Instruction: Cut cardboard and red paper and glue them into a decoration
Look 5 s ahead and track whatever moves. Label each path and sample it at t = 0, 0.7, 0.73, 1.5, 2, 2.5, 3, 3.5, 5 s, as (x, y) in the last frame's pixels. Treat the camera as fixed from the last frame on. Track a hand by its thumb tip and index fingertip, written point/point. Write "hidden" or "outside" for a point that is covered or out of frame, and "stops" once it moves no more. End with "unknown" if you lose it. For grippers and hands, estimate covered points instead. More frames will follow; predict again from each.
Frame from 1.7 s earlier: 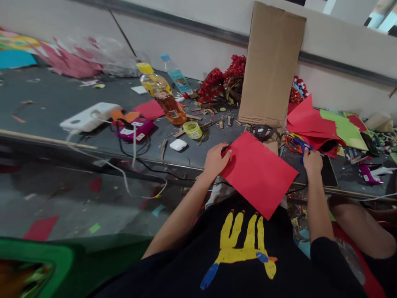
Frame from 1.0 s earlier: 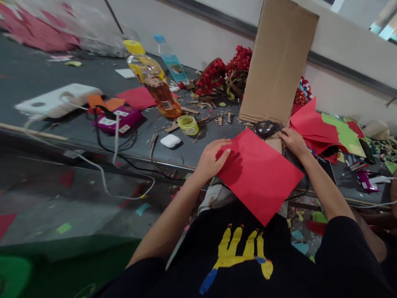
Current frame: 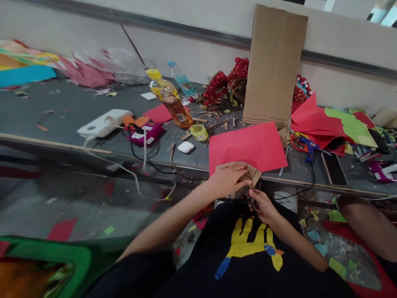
red paper sheet: (247, 149) (247, 149) (247, 149) (247, 149) (264, 151) (265, 151) (264, 151) (263, 152) (263, 156)
curved cardboard piece with black strips: (247, 177) (241, 175) (242, 174) (244, 174) (261, 174) (260, 174) (260, 173) (260, 173) (261, 179)
left hand: (250, 179)/(249, 170) (256, 188)/(252, 170) (256, 188)/(252, 169) (238, 178)/(240, 172) (252, 186)/(259, 171) (248, 181)/(259, 171) (247, 181)/(258, 171) (247, 181)/(258, 171) (249, 188)/(259, 178)
right hand: (249, 189)/(247, 194) (260, 186)/(251, 174) (259, 186)/(250, 174) (258, 180)/(247, 172) (278, 181)/(266, 172) (277, 182)/(265, 172) (277, 181)/(265, 172) (277, 182)/(265, 172) (277, 186)/(265, 178)

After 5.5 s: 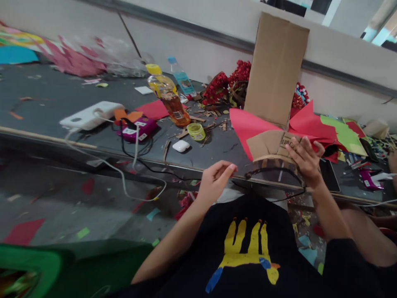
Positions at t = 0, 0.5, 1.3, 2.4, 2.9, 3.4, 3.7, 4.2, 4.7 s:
red paper sheet: (264, 130) (244, 117) (264, 130) hidden (241, 138) (269, 154) (265, 159) (271, 165) (281, 148)
curved cardboard piece with black strips: (273, 147) (266, 161) (264, 167) hidden hidden (251, 156) (249, 155) (254, 158) (277, 132)
left hand: (234, 163)/(235, 167) (244, 158)/(239, 154) (245, 164)/(240, 150) unknown
right hand: (290, 155)/(282, 147) (311, 160)/(329, 153) (286, 165)/(283, 160) unknown

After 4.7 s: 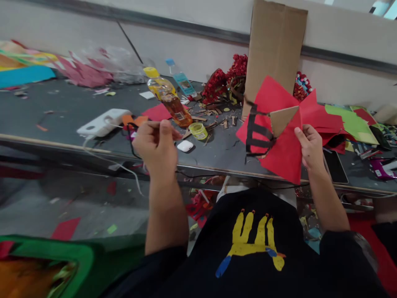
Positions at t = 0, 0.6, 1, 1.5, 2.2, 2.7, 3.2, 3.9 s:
red paper sheet: (282, 141) (276, 150) (274, 149) (275, 133) (252, 115) (242, 144) (242, 147) (242, 147)
curved cardboard piece with black strips: (276, 124) (291, 128) (280, 129) (278, 114) (215, 108) (212, 136) (213, 140) (213, 140)
blue glue gun: (309, 144) (309, 144) (309, 144) (309, 144) (309, 145) (314, 136) (303, 125) (307, 128)
red and yellow scissors: hidden hidden (299, 140) (299, 140) (299, 140) (299, 140) (299, 140) (293, 132)
left hand: (165, 118)/(172, 130) (265, 161)/(263, 158) (261, 155)/(258, 151) (262, 148)/(259, 143) (230, 144)/(226, 146) (228, 164)/(223, 165) (234, 179)/(235, 178) (245, 172)/(243, 161)
right hand: (295, 129)/(293, 131) (301, 143)/(301, 146) (274, 157)/(273, 153) (273, 145)/(271, 144) (307, 153)/(313, 151) (314, 145)/(317, 141) (307, 129)/(311, 128) (290, 140)/(296, 139)

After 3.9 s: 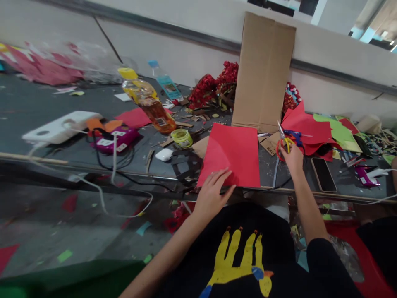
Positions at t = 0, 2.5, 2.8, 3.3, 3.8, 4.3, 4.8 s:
red paper sheet: (231, 156) (202, 124) (198, 126) (203, 124) (232, 136) (246, 139) (279, 130)
curved cardboard piece with black strips: (198, 149) (224, 160) (225, 168) (226, 163) (240, 168) (250, 175) (273, 154)
red and yellow scissors: (283, 143) (308, 169) (293, 200) (299, 206) (292, 207) (298, 202) (316, 193)
left hand: (233, 184)/(231, 171) (181, 140)/(188, 142) (185, 138)/(190, 140) (186, 138)/(191, 136) (214, 138)/(216, 140) (231, 149)/(233, 152) (228, 173)/(236, 172)
right hand: (281, 148)/(287, 147) (292, 170)/(280, 163) (279, 203)/(272, 194) (283, 204)/(279, 197) (271, 198)/(277, 195) (273, 189)/(280, 191) (291, 178)/(296, 183)

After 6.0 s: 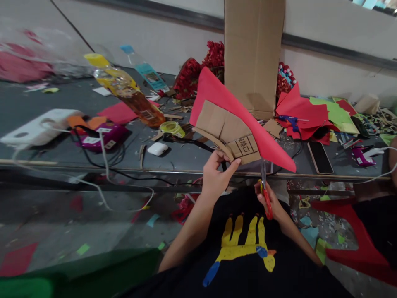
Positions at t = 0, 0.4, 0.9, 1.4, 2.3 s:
red paper sheet: (239, 114) (236, 116) (240, 120) (241, 121) (241, 124)
curved cardboard piece with black strips: (226, 132) (227, 136) (230, 140) (231, 142) (231, 144)
left hand: (238, 160)/(227, 161) (238, 162)/(227, 165) (239, 164)/(230, 167) (241, 165)/(232, 168) (240, 168)/(230, 170)
right hand: (256, 195)/(254, 188) (257, 191)/(257, 185) stops

